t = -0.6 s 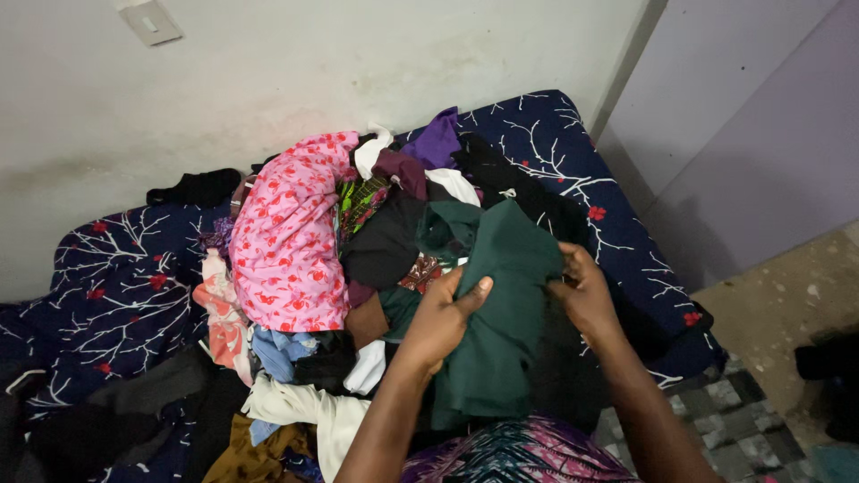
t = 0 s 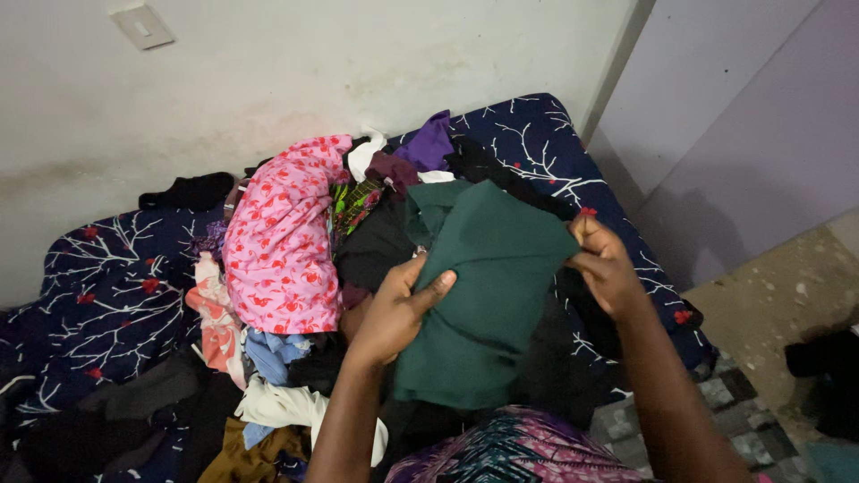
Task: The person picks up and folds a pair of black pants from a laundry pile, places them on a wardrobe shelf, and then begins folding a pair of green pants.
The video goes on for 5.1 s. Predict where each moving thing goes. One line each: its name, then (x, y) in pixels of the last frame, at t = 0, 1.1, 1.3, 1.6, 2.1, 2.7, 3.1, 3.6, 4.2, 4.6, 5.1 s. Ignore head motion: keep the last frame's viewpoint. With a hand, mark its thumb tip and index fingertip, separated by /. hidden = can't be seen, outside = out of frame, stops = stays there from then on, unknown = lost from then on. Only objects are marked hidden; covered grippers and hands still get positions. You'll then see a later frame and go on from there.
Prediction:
dark green pants: (481, 291) (487, 294) (493, 300) (472, 286) (475, 288) (474, 279) (481, 289) (421, 251) (403, 240) (433, 257) (440, 269)
left hand: (451, 277)/(463, 257) (457, 296)/(468, 278) (460, 300)/(470, 279) (433, 265)/(448, 249) (417, 261)/(436, 247) (395, 260)/(413, 247) (410, 270)/(427, 252) (358, 234)/(373, 219) (335, 243)/(363, 220) (348, 254)/(368, 242) (353, 264)/(376, 244)
right hand: (568, 258)/(569, 244) (577, 217)/(577, 221) (584, 193)/(580, 195) (571, 221)/(575, 223) (556, 243)/(558, 206) (586, 218)/(597, 210) (595, 208)/(602, 202) (528, 244)/(522, 244) (484, 285)/(489, 275) (531, 239)/(531, 237) (533, 242)/(529, 245)

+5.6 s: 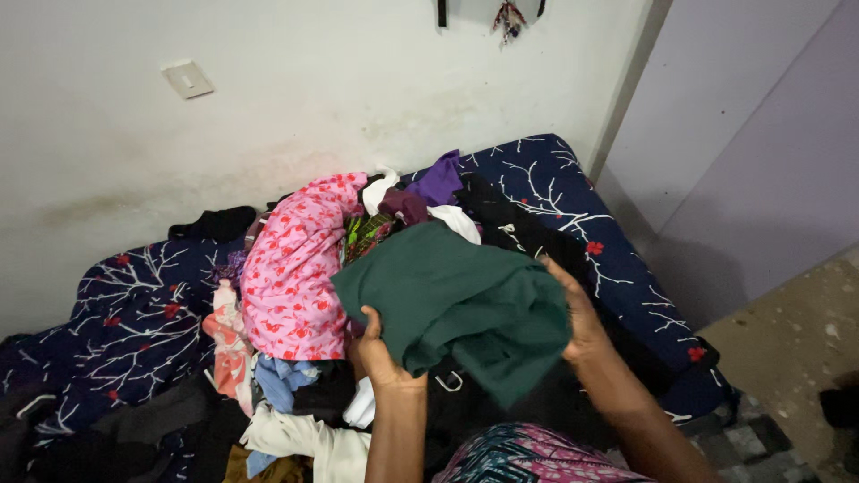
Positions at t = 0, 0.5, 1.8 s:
dark green pants: (452, 307) (454, 286) (407, 258)
left hand: (366, 305)/(392, 285) (390, 285)/(403, 263) (387, 294)/(419, 278)
right hand: (549, 273)/(540, 276) (519, 316)/(495, 297) (477, 342)/(432, 288)

